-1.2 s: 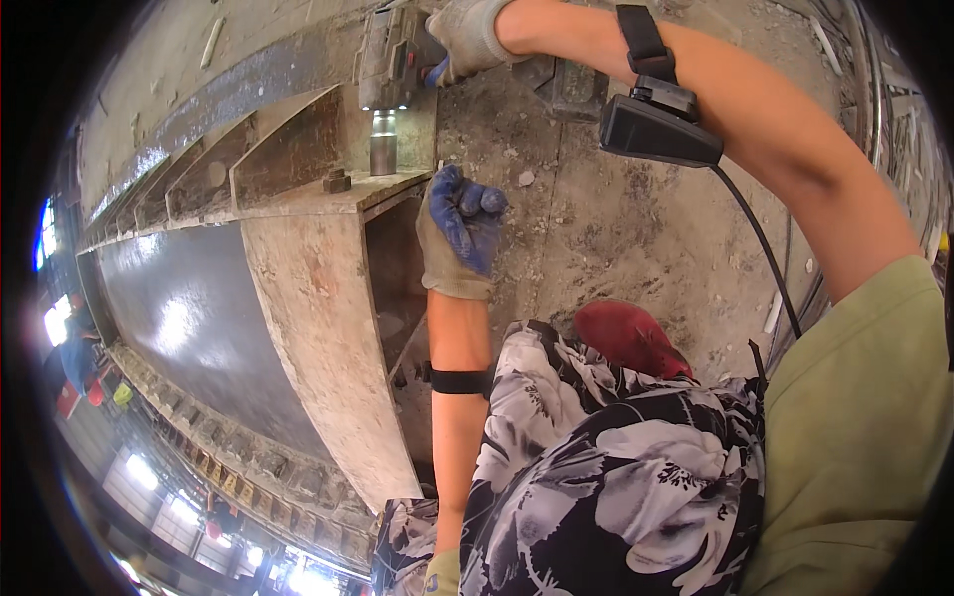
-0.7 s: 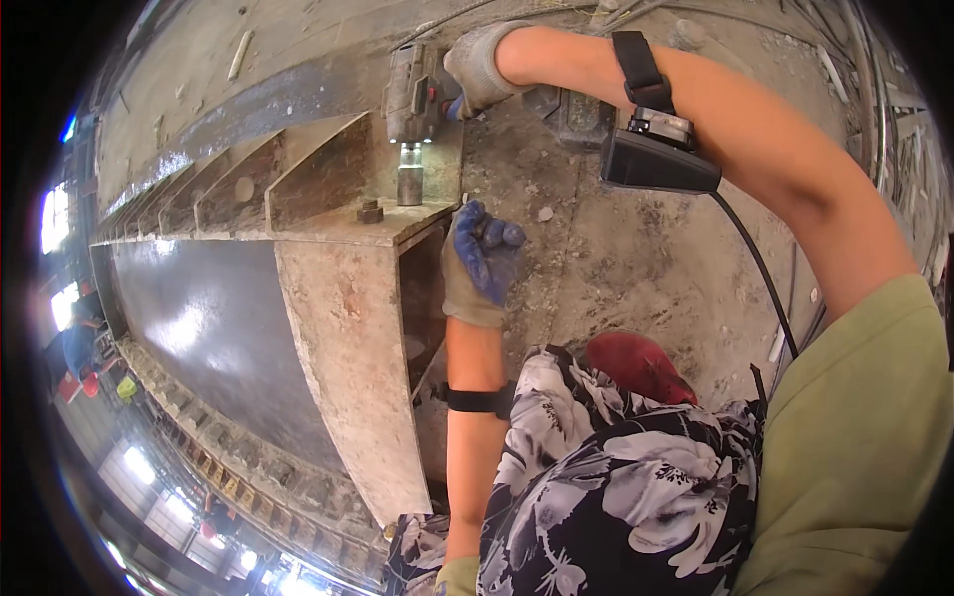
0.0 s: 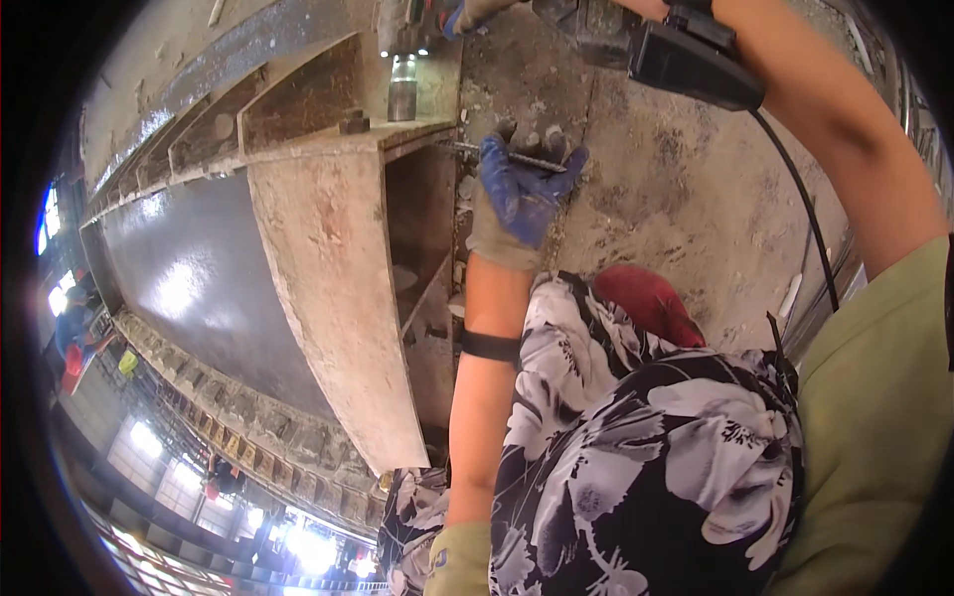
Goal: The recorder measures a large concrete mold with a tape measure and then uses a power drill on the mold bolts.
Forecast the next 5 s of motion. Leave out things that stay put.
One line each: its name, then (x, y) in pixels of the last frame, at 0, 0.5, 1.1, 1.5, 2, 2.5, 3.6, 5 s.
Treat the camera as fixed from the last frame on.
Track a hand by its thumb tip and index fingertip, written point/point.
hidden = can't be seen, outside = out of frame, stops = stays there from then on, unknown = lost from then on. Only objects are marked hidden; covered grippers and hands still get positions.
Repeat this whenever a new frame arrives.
cordless impact wrench: (408, 25) (404, 44) (408, 37) (410, 23) (411, 9) (413, 1) (410, 1) (606, 126)
metal spanner: (507, 156) (459, 137) (454, 139) (455, 143) (451, 142) (455, 143) (459, 145) (457, 196)
left hand: (493, 131)/(510, 122) (479, 115)/(485, 141) (479, 119)/(481, 147) (481, 117)/(481, 148) (480, 115)/(483, 141) (480, 123)/(487, 144) (481, 123)/(490, 139) (395, 165)/(403, 153)
right hand: (455, 34)/(468, 5) (465, 41)/(481, 10) (468, 42)/(484, 11) (466, 39)/(484, 8) (466, 31)/outside (465, 35)/outside (473, 29)/(491, 5) (628, 112)/(642, 90)

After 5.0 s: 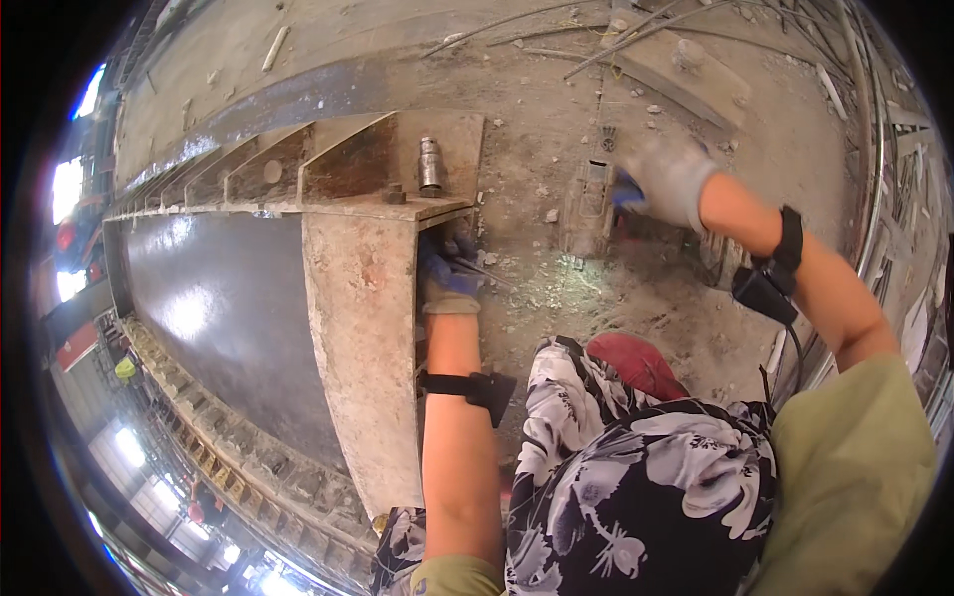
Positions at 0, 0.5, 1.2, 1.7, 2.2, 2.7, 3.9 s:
steel impact socket: (431, 167) (428, 181) (469, 163) (507, 148) (507, 148) (507, 148) hidden
metal spanner: (471, 267) (488, 269) (487, 272) (492, 270) (465, 264) (496, 304) hidden
dark bolt with nut: hidden hidden hidden hidden (501, 241) (521, 265) hidden
left hand: (418, 234)/(427, 224) (427, 214)/(435, 202) (427, 234)/(435, 221) (430, 232)/(439, 214) (502, 252)/(515, 228) (519, 288)/(510, 256) (378, 539)/(332, 538)
right hand: (615, 195)/(629, 175) (438, 170)/(408, 161) (434, 193)/(429, 188) (424, 198)/(440, 189) (516, 262)/(508, 224) (531, 281)/(515, 246) (275, 358)/(254, 356)

